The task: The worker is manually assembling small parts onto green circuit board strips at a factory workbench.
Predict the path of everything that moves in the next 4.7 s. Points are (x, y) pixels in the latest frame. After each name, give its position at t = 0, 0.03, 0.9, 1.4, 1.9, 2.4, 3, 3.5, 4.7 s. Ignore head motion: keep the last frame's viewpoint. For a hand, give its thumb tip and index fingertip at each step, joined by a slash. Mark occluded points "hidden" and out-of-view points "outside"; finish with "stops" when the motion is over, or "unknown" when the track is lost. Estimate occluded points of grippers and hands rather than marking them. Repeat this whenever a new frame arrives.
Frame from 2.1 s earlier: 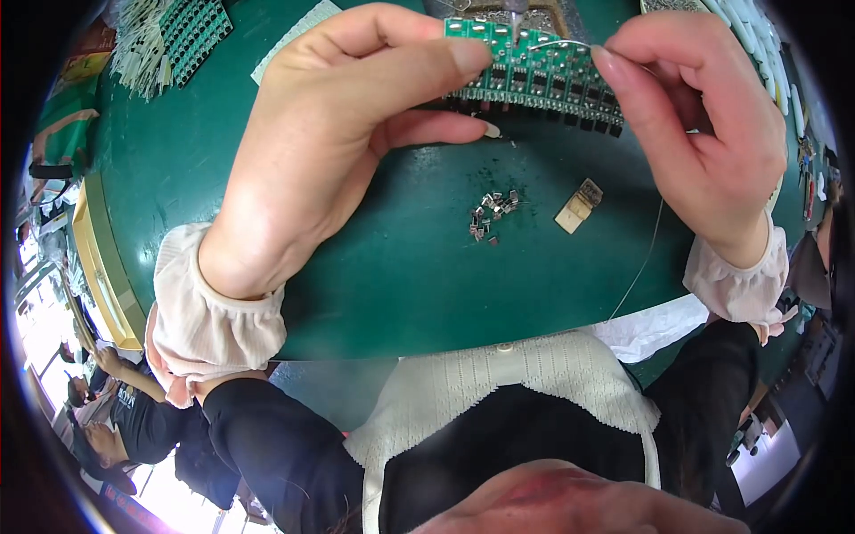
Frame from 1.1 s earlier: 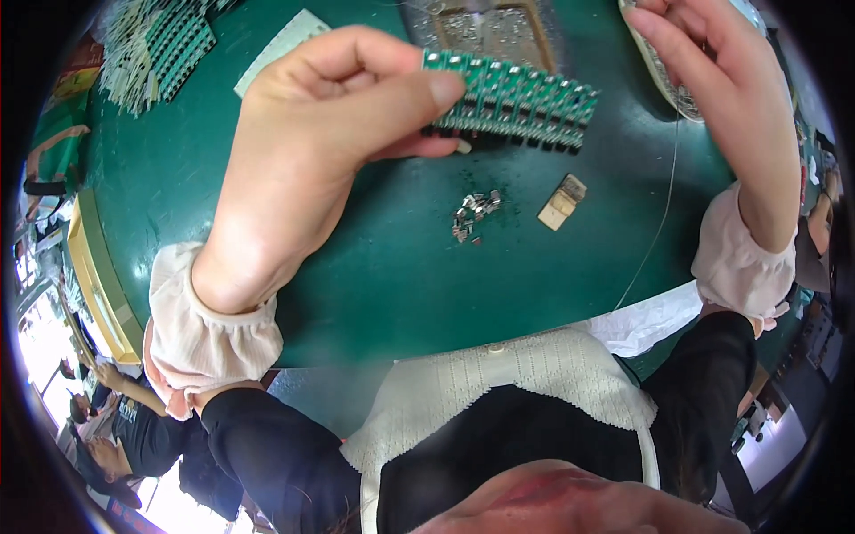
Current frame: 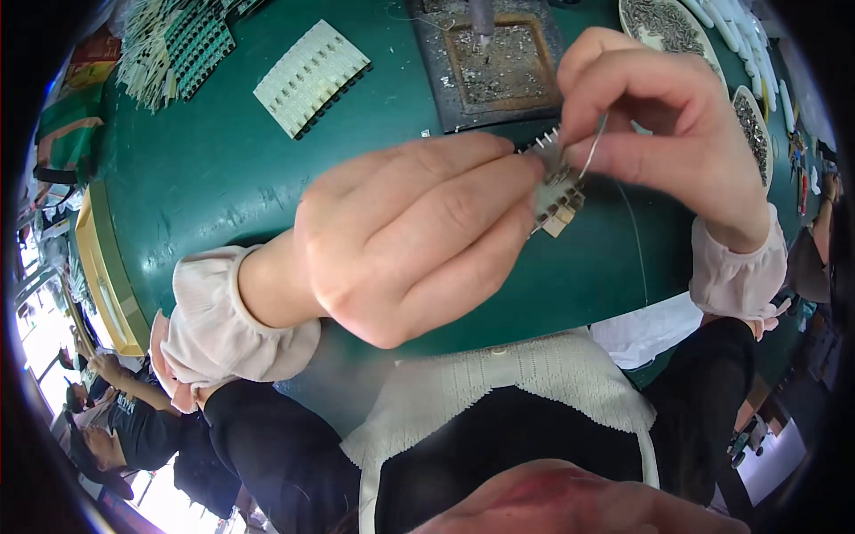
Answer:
green circuit board strip: (550, 187) (549, 186) (515, 135) (518, 85) (519, 84) (542, 176) (550, 192) (549, 174) (538, 181)
thin solder wire: (596, 142) (591, 148) (562, 76) (545, 53) (550, 56) (702, 193) (697, 190) (573, 145) (548, 161)
left hand: (478, 211)/(505, 190) (477, 210)/(504, 189) (453, 145)/(459, 129) (416, 52)/(431, 58) (421, 54)/(436, 61) (468, 190)/(476, 180) (482, 214)/(511, 195) (454, 223)/(494, 191) (450, 210)/(492, 187)
right hand: (581, 155)/(578, 129) (577, 170)/(573, 143) (575, 97)/(572, 75) (578, 72)/(576, 56) (585, 69)/(583, 55) (669, 31)/(678, 29) (655, 40)/(662, 38) (595, 124)/(588, 105) (547, 184)/(536, 160)

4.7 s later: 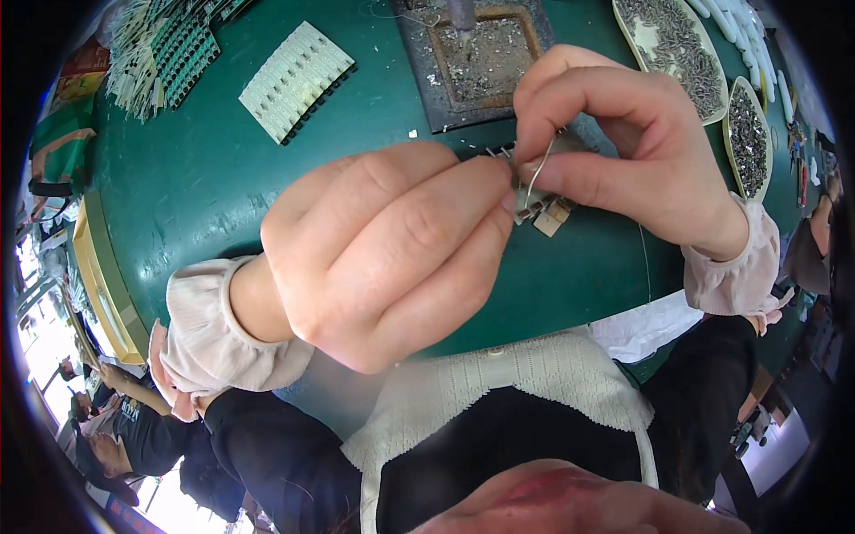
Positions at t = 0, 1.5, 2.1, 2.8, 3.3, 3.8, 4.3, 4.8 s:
green circuit board strip: (532, 184) (538, 173) (522, 95) (522, 70) (539, 89) (535, 179) (497, 193) (429, 203)
thin solder wire: (542, 163) (577, 60) (528, 69) (528, 51) (557, 26) (688, 194) (692, 188) (683, 185)
left hand: (442, 215)/(483, 193) (455, 211)/(477, 185) (420, 75)/(437, 76) (420, 60)/(421, 64) (439, 63)/(450, 69) (452, 207)/(465, 195) (423, 263)/(451, 239) (384, 303)/(407, 263)
right hand: (541, 186)/(530, 162) (604, 67)/(619, 57) (564, 79)/(567, 71) (554, 60)/(559, 45) (585, 36)/(596, 24) (659, 25)/(663, 18) (661, 29)/(665, 22) (659, 26)/(653, 15)

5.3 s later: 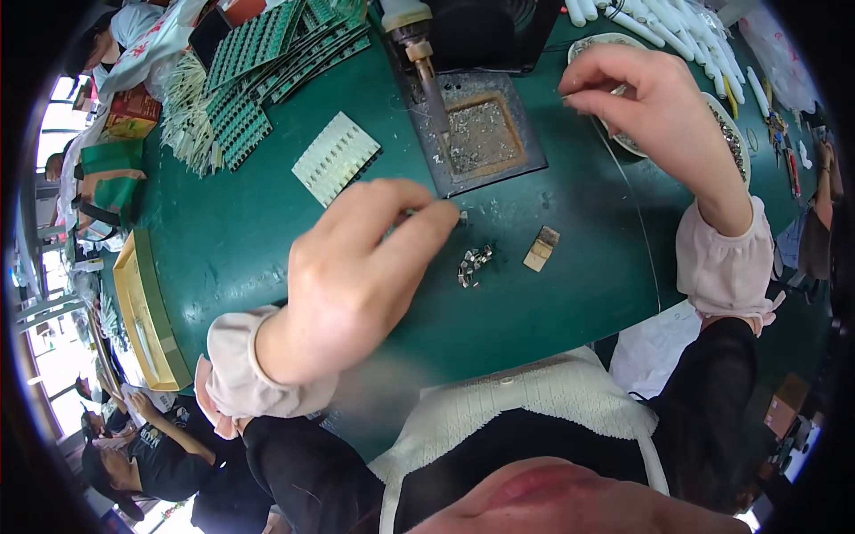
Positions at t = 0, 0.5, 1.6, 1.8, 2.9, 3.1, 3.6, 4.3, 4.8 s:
green circuit board strip: (451, 231) (467, 212) (481, 236) (461, 225) (470, 202) (471, 202) (473, 209) (413, 229) (207, 300)
thin solder wire: (619, 163) (585, 256) (504, 176) (516, 127) (492, 133) (492, 137) (497, 126) (572, 193) (565, 184)
left hand: (414, 246)/(442, 213) (442, 257)/(463, 246) (443, 258)/(455, 239) (438, 210)/(429, 190) (420, 154)/(429, 152) (420, 155)/(431, 150) (426, 161)/(434, 154) (411, 267)/(416, 279) (226, 320)/(219, 316)
right hand: (581, 97)/(577, 86) (527, 212)/(528, 199) (534, 175)/(535, 154) (538, 143)/(549, 136) (523, 142)/(519, 129) (524, 145)/(519, 131) (526, 132)/(524, 119) (583, 197)/(592, 192) (574, 187)/(581, 185)

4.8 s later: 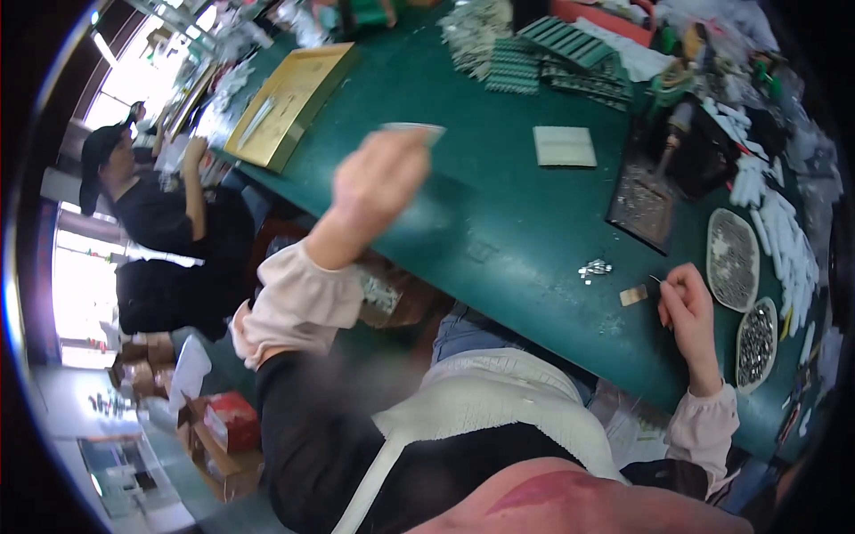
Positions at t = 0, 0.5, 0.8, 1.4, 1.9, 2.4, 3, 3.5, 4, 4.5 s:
thin solder wire: (656, 279) (640, 270) (631, 274) (632, 288) (630, 286) (633, 284) (633, 284) (657, 266) (659, 250) (653, 269)
left hand: (405, 158)/(412, 149) (318, 108)/(317, 91) (552, 262)/(575, 259) (566, 326)/(581, 325) (566, 315)/(582, 317) (567, 316)/(580, 315) (574, 314)/(585, 309) (580, 317)/(593, 316) (557, 164)/(557, 142) (548, 167)/(549, 150)
right hand: (660, 284)/(664, 287) (646, 274)/(650, 279) (638, 279)/(640, 287) (638, 295)/(643, 301) (636, 295)/(640, 299) (640, 291)/(643, 297) (639, 291)/(640, 295) (663, 271)/(659, 279) (662, 264)/(657, 278) (656, 286)/(650, 293)

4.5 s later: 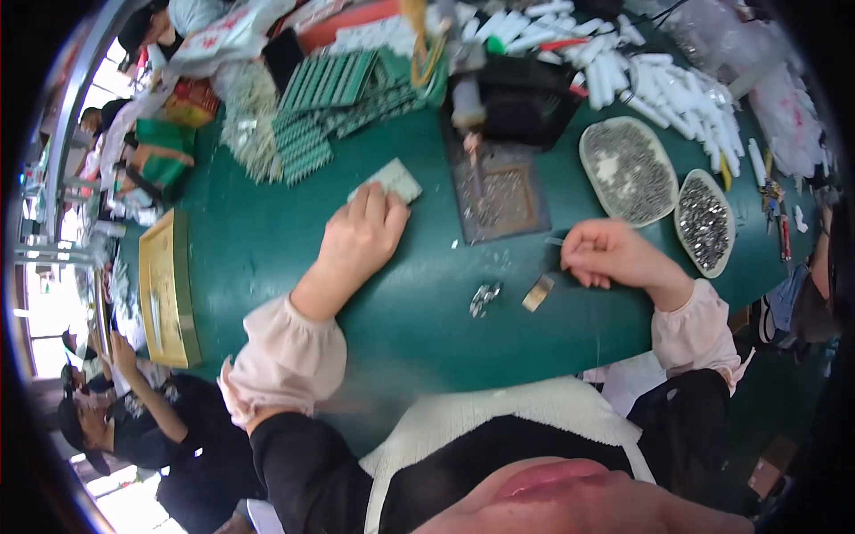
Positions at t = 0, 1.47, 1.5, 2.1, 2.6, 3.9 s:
thin solder wire: (554, 242) (511, 288) (510, 289) (581, 343) (578, 343) (506, 291)
green circuit board strip: (394, 186) (453, 246) (455, 249) (474, 261) (470, 267) (468, 237)
small brass-colored block: (537, 294) (531, 295) (530, 297) (497, 276) (493, 281) (490, 249)
left hand: (398, 211)/(387, 198) (455, 243)/(462, 236) (458, 245)/(465, 238) (479, 265)/(486, 247) (474, 276)/(484, 248) (474, 243)/(477, 224)
right hand: (566, 257)/(565, 266) (539, 307)/(531, 287) (537, 306)/(531, 286) (499, 289)/(506, 270) (491, 295)/(493, 270) (519, 288)/(518, 278)

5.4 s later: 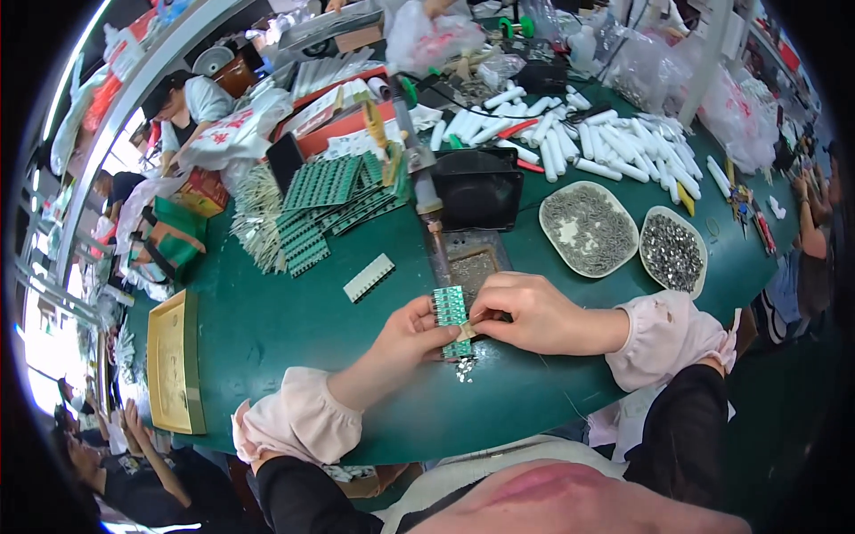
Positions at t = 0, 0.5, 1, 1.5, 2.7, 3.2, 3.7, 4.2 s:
thin solder wire: (545, 366) (551, 377) (552, 349) (545, 343) (561, 366) stops
green circuit board strip: (452, 322) (454, 321) (458, 309) (463, 306) (441, 305) stops
small brass-colored block: (469, 330) (469, 329) (479, 312) (481, 311) (474, 324) (472, 328) stops
left hand: (457, 327)/(462, 303) (456, 325)/(461, 304) (464, 313)/(465, 296) (471, 313)/(471, 300) (444, 317)/(448, 290) (443, 319)/(446, 291) stops
right hand: (481, 329)/(480, 318) (479, 331)/(480, 324) (493, 324)/(480, 295) (494, 316)/(487, 296) (492, 332)/(488, 312) (489, 337)/(487, 315) unknown

